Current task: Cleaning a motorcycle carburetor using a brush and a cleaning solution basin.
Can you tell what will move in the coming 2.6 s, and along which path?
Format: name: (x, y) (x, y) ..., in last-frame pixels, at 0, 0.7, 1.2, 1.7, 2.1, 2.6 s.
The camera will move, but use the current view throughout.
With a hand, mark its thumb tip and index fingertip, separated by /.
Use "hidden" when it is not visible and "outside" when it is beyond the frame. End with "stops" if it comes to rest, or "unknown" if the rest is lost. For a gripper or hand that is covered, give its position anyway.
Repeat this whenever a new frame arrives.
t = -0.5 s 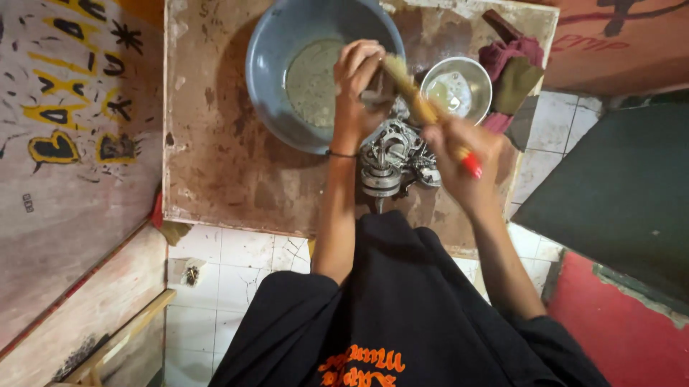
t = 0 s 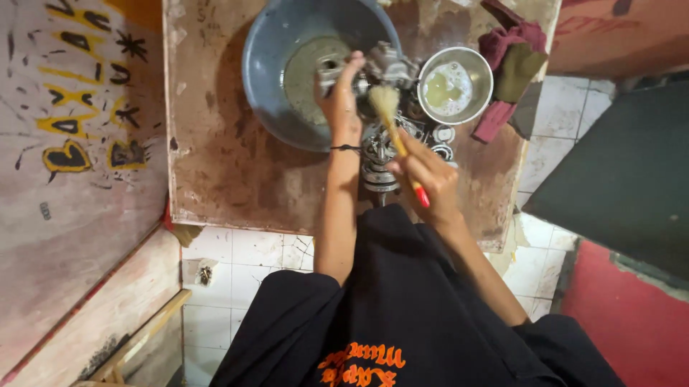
grey metal carburetor: (368, 73) (368, 60) (383, 62) (374, 72) (353, 64) (284, 71)
yellow paintbrush with red tip: (399, 145) (458, 135) (455, 117) (435, 135) (444, 137) (479, 115)
left hand: (360, 62)/(345, 53) (321, 66)/(321, 58) (349, 46)/(330, 20) (339, 43)/(350, 16) (344, 53)/(382, 23) (273, 82)/(304, 50)
right hand: (395, 163)/(404, 159) (461, 143)/(451, 143) (478, 109)/(456, 117) (469, 131)/(451, 138) (500, 137)/(476, 144) (536, 113)/(511, 121)

